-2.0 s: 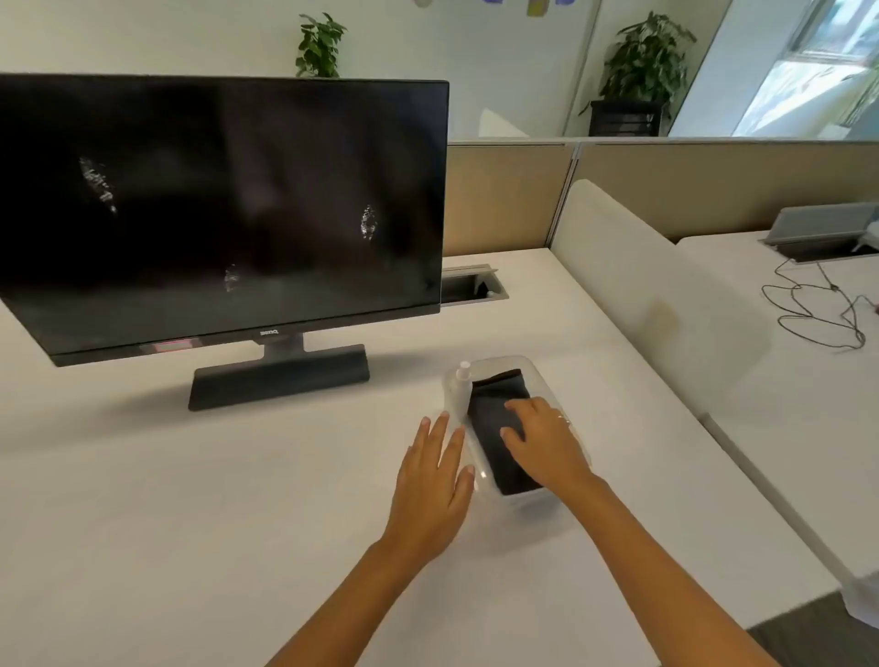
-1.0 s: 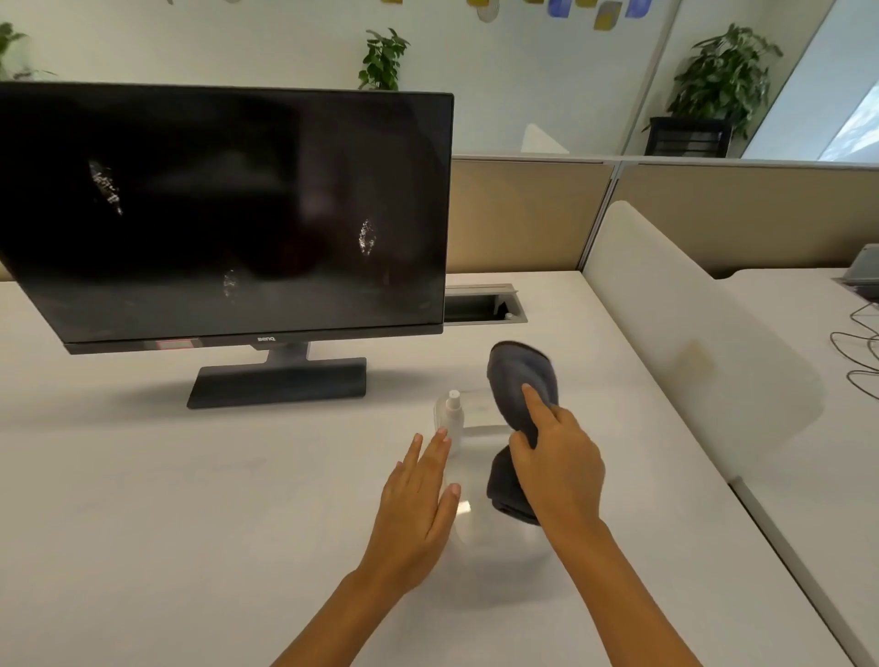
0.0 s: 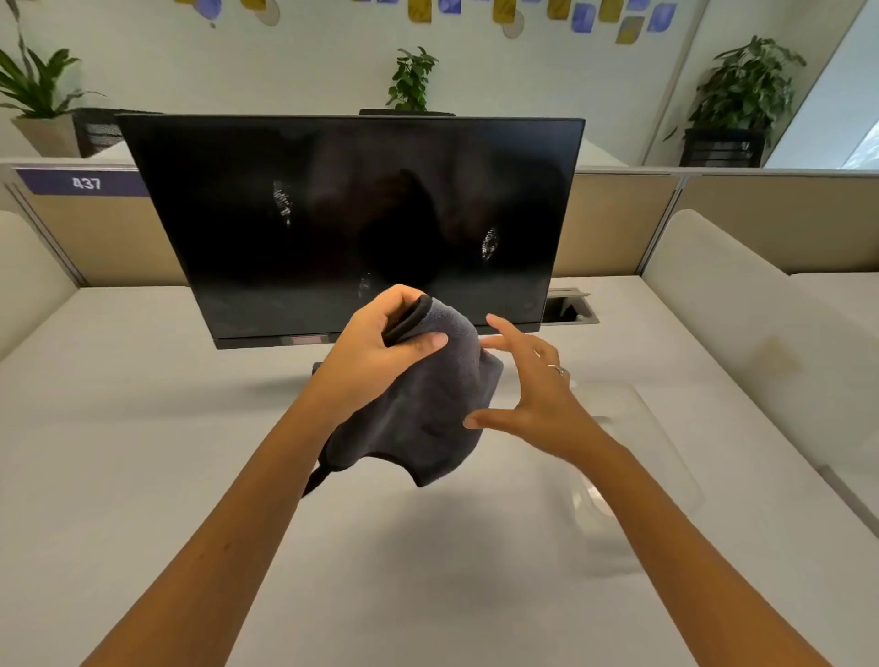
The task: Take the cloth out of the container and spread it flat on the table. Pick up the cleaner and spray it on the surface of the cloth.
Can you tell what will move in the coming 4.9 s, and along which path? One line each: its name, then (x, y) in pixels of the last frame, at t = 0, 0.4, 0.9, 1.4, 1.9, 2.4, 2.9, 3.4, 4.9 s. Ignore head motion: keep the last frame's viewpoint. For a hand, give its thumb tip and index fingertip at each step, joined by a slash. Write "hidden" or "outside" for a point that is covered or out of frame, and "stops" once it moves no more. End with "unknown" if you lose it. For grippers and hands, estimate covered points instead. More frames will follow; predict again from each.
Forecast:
dark gray cleaning cloth: (415, 396) (332, 418) (352, 429) (381, 525) stops
small white spray bottle with green label: (560, 405) (560, 405) (560, 405) (560, 405) (560, 405) (560, 405) (558, 405) (545, 389) (446, 461)
left hand: (440, 330)/(435, 308) (330, 346)/(320, 327) (298, 409)/(297, 387) (331, 456)/(325, 445) (388, 504)/(382, 469) (400, 495)/(385, 456) (402, 492)/(388, 463) (450, 471)/(445, 446) (426, 499)/(443, 485)
right hand: (460, 410)/(486, 321) (403, 422)/(407, 404) (431, 397)/(431, 382) (432, 448)/(431, 435) (395, 500)/(415, 458) (473, 427)/(480, 407) (560, 381)/(571, 384) (575, 340)/(560, 335) (463, 410)/(448, 398)

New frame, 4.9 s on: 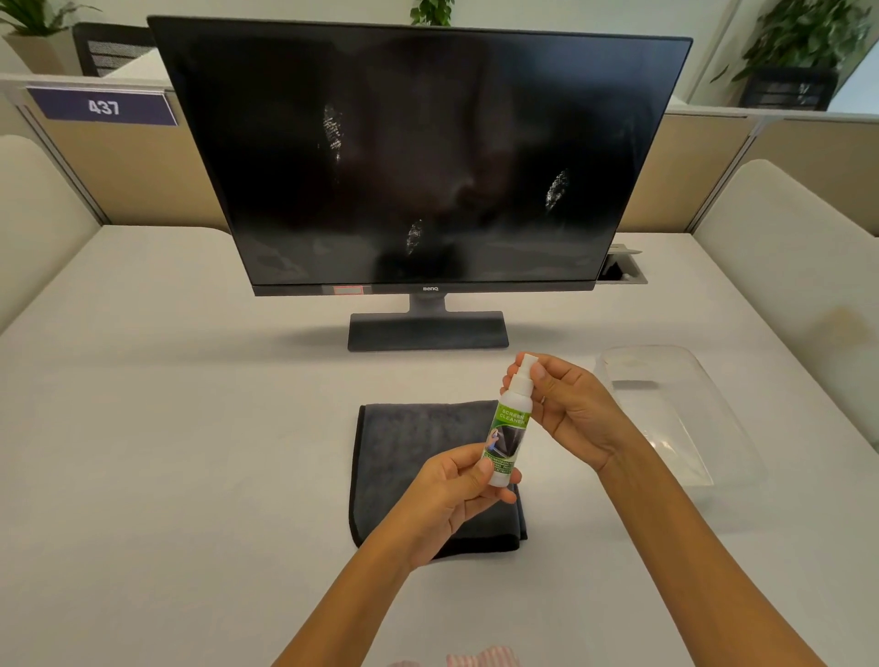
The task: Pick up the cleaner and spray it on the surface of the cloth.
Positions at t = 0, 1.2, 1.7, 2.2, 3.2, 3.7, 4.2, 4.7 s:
small white spray bottle with green label: (510, 424) (449, 462) (415, 447) (437, 406) (446, 420) (409, 453) (386, 418) (412, 393)
left hand: (495, 462)/(508, 448) (407, 523)/(394, 478) (402, 526)/(375, 495) (403, 527)/(376, 494) (401, 541)/(370, 500) (400, 542)/(371, 502) (396, 542)/(369, 510) (396, 541)/(369, 512)
right hand: (534, 373)/(514, 359) (431, 466)/(426, 412) (413, 456)/(387, 417) (428, 415)/(420, 377) (438, 426)/(426, 391) (409, 462)/(379, 426) (391, 427)/(362, 392) (409, 402)/(398, 366)

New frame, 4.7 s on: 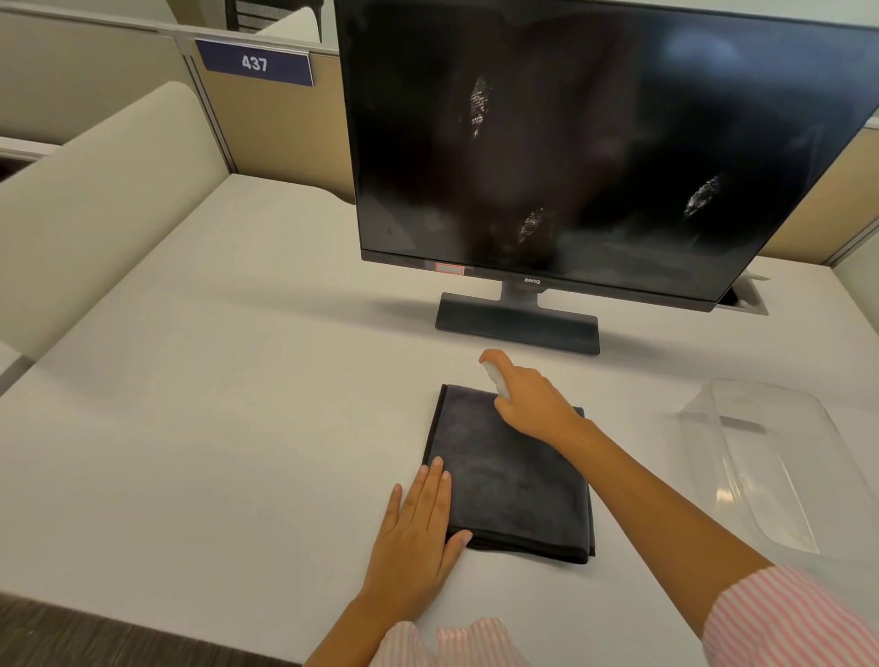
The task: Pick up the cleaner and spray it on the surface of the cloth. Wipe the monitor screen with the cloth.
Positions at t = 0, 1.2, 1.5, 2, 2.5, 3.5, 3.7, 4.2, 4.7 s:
small white spray bottle with green label: (499, 382) (519, 393) (552, 401) (503, 438) (528, 411) (660, 410) (670, 410) stops
left hand: (465, 523)/(438, 488) (465, 523)/(439, 486) (466, 525)/(440, 485) (458, 531)/(441, 493) (465, 545)/(466, 517) (533, 514)/(523, 478) (533, 512)/(523, 478) (534, 512)/(524, 474) (538, 517)/(526, 485)
right hand: (493, 391)/(487, 353) (510, 399)/(508, 360) (542, 410)/(541, 370) (501, 446)/(486, 399) (522, 422)/(516, 381) (671, 404)/(668, 388) (685, 401)/(678, 386) (665, 369)/(670, 338) (551, 431)/(566, 398)

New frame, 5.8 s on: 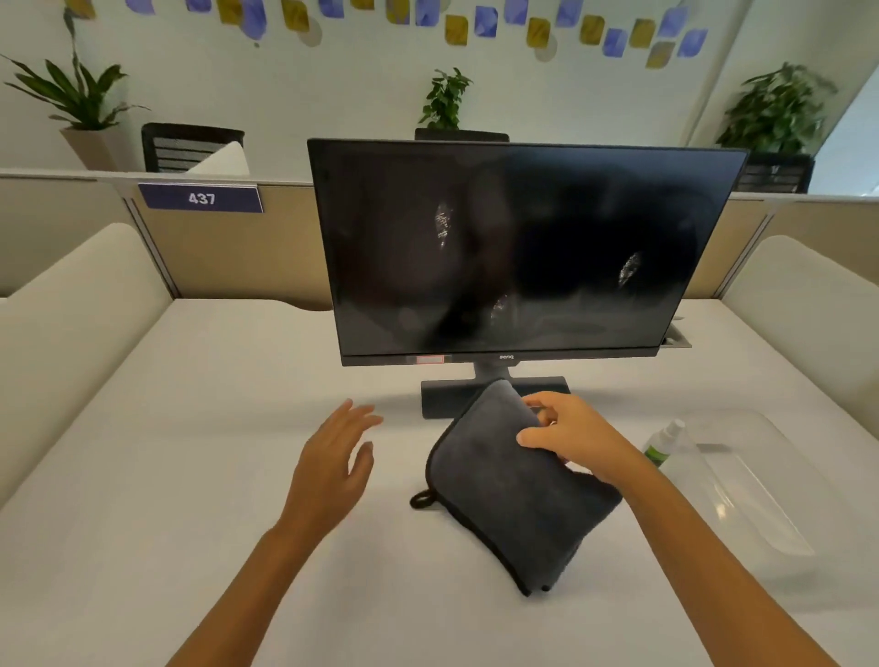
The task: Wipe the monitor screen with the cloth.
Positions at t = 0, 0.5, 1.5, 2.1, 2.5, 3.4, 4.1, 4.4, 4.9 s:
dark gray cleaning cloth: (515, 484) (440, 349) (436, 241) (395, 247) (420, 260) (375, 245) (406, 225) (391, 226) (392, 236)
left hand: (374, 442)/(380, 419) (336, 222)/(325, 202) (251, 187)/(324, 202) (229, 113)/(320, 150) (233, 113)/(322, 149) (231, 121)/(318, 148) (236, 122)/(320, 147) (249, 140)/(318, 153) (302, 349)/(303, 327)
right hand: (516, 430)/(515, 404) (459, 296)/(501, 281) (405, 232)/(437, 184) (353, 254)/(344, 194) (391, 258)/(403, 200) (333, 233)/(329, 177) (393, 206)/(415, 145) (363, 210)/(371, 147) (376, 215)/(387, 154)

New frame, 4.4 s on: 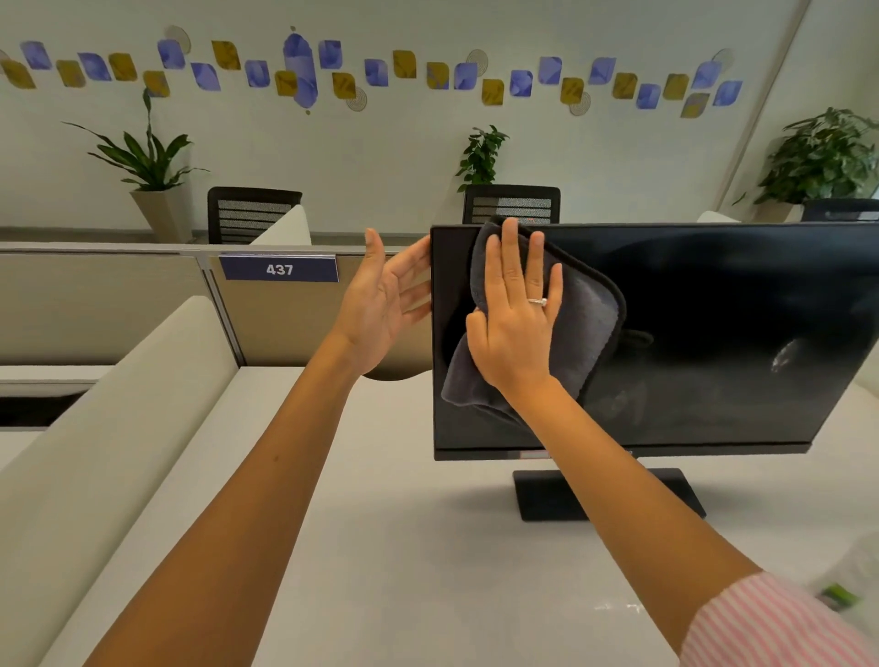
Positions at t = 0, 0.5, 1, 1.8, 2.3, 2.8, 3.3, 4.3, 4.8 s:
dark gray cleaning cloth: (536, 327) (538, 336) (518, 339) (500, 327) (618, 333) (596, 326) (651, 337) (631, 324) (759, 330)
left hand: (376, 234)/(439, 241) (404, 454)/(401, 424) (391, 562)/(382, 525) (388, 561)/(380, 519) (390, 563)/(382, 523) (389, 510)/(377, 482) (486, 229)/(474, 196) (499, 231)/(499, 228) (488, 245)/(489, 232)
right hand: (485, 301)/(502, 234) (500, 306)/(521, 242) (466, 320)/(467, 260) (448, 302)/(451, 240) (605, 296)/(638, 235) (546, 304)/(562, 241) (630, 293)/(656, 239) (594, 284)/(606, 226) (752, 278)/(801, 227)

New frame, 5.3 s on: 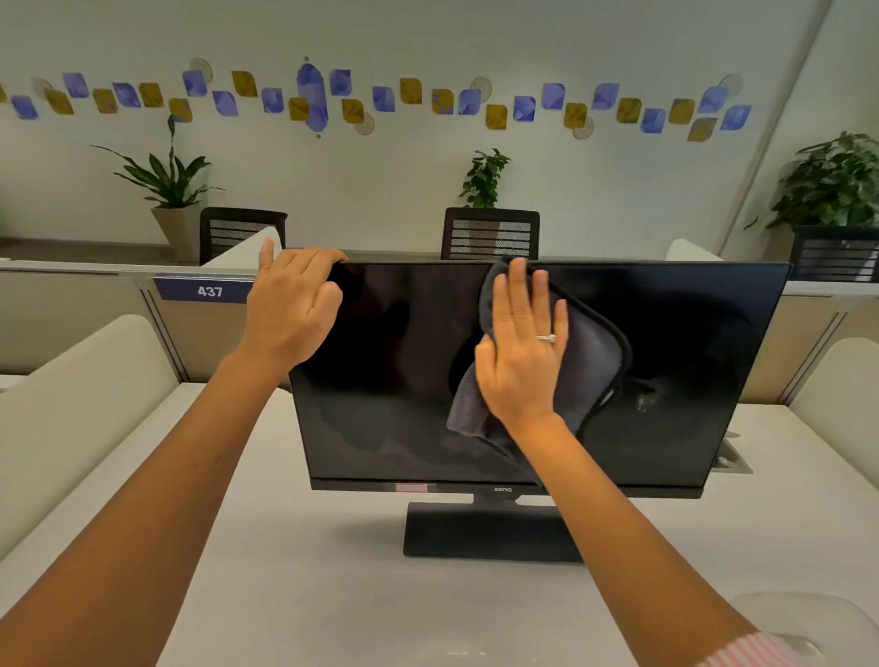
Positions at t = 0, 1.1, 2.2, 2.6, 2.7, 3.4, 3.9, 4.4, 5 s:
dark gray cleaning cloth: (541, 364) (724, 390) (738, 378) (689, 439) (702, 448) (643, 449) (693, 399) (593, 451) (623, 404)
left hand: (325, 277)/(341, 262) (557, 271)/(543, 263) (551, 280)/(539, 258) (549, 282)/(540, 257) (549, 282)/(540, 258) (547, 285)/(542, 262) (543, 285)/(541, 260) (539, 281)/(546, 264) (351, 279)/(379, 256)
right hand: (492, 331)/(505, 275) (717, 334)/(756, 287) (715, 320)/(783, 273) (646, 406)/(672, 356) (678, 401)/(711, 356) (594, 424)/(608, 371) (666, 350)/(706, 302) (547, 422)/(566, 370) (593, 353)/(627, 306)

